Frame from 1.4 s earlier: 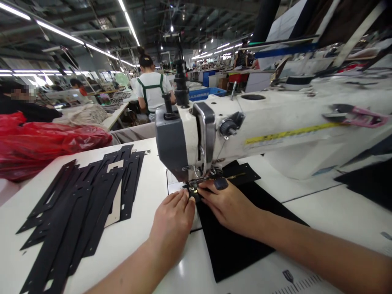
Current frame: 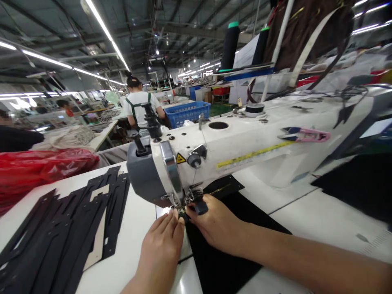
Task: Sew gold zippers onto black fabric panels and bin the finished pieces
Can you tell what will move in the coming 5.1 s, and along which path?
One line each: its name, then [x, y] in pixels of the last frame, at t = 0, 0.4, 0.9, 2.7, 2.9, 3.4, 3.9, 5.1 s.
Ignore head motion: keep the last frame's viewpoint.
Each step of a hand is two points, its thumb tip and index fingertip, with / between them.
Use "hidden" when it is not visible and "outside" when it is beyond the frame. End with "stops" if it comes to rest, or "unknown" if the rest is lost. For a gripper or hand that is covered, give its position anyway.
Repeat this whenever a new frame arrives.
black fabric panel with gold zipper: [230, 230] [227, 230] [224, 229] [189, 279] [213, 249] [212, 241] [223, 244] [218, 252]
left hand: [179, 227]/[185, 220] [181, 224]/[185, 220] [181, 223]/[184, 219] [166, 237]/[176, 232] outside/[228, 252] [179, 244]/[189, 239] [171, 244]/[183, 237] [181, 262]/[195, 242]
right hand: [193, 218]/[186, 217] [193, 215]/[188, 216] [193, 212]/[187, 214] [242, 291]/[219, 273] [217, 247]/[222, 253] outside/[206, 287] outside [212, 184]/[209, 180]

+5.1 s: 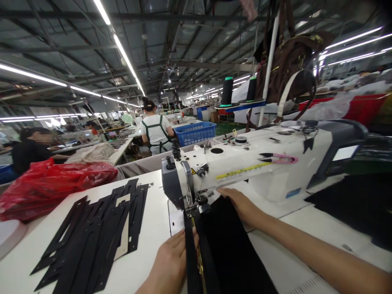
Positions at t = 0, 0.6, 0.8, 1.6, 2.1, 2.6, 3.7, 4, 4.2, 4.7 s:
black fabric panel with gold zipper: [222, 249] [224, 260] [226, 262] [232, 255] [227, 260] [231, 263] [205, 229] [222, 247] [227, 253] [227, 251]
left hand: [192, 251]/[203, 237] [188, 240]/[191, 244] [186, 240]/[191, 241] [188, 240]/[195, 239] [188, 236]/[198, 229] [194, 238]/[200, 232] [197, 249]/[198, 246] [199, 267]/[202, 254] [193, 261]/[202, 249] [196, 265]/[205, 254]
right hand: [217, 194]/[215, 192] [222, 209]/[226, 211] [221, 205]/[225, 207] [222, 201]/[223, 206] [205, 230]/[195, 220] [207, 230]/[196, 221] unknown

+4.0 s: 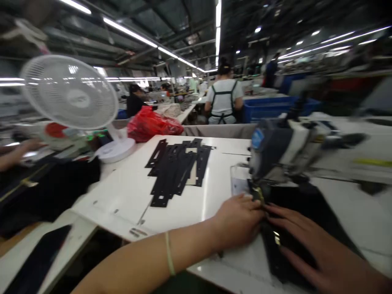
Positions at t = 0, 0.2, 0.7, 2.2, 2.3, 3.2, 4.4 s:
black fabric panel with gold zipper: [300, 225] [308, 232] [310, 231] [309, 227] [309, 223] [301, 215] [307, 209]
left hand: [262, 222]/[265, 216] [256, 214]/[269, 213] [263, 219]/[273, 217] [269, 225]/[274, 209] [269, 225]/[275, 209] [263, 209]/[270, 202] [264, 222]/[270, 214]
right hand: [284, 246]/[268, 222] [280, 230]/[272, 219] [288, 229]/[281, 223] unknown

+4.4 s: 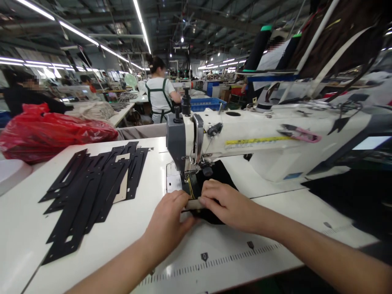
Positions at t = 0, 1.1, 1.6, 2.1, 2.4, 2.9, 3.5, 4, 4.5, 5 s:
black fabric panel with gold zipper: [213, 192] [214, 193] [214, 194] [213, 193] [213, 188] [208, 186] [205, 182] [207, 183] [209, 182] [208, 180]
left hand: [189, 217]/[192, 207] [185, 202]/[193, 198] [189, 204]/[191, 198] [189, 201]/[192, 197] [187, 196]/[191, 193] [183, 191]/[189, 189] [183, 189]/[188, 190] [185, 191]/[193, 189] [185, 191]/[193, 191] [185, 198]/[191, 199]
right hand: [201, 199]/[206, 212] [195, 214]/[198, 225] unknown

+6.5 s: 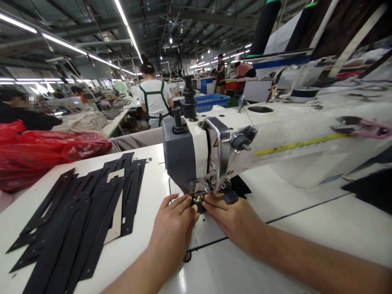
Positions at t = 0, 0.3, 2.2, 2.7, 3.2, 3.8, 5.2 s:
black fabric panel with gold zipper: [222, 193] [221, 191] hidden [243, 219] [250, 235] [244, 230] [239, 220]

